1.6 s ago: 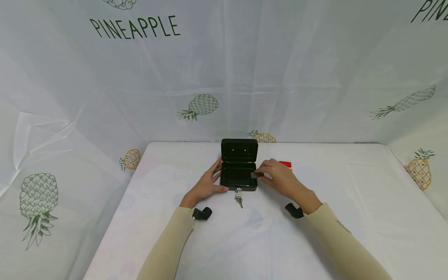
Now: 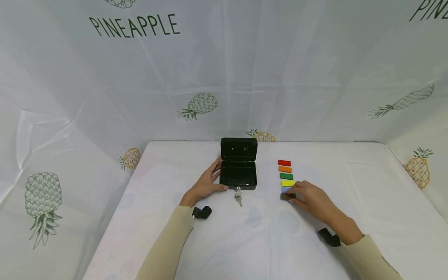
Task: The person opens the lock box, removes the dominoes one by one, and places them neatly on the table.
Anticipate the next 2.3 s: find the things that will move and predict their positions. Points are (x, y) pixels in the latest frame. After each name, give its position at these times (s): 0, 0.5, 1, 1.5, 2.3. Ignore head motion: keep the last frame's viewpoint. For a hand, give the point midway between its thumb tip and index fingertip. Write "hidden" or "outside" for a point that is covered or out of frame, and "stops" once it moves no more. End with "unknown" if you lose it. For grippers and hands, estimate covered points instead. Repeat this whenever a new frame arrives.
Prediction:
right hand: (292, 201) (294, 203) (294, 203) (293, 202) (304, 195)

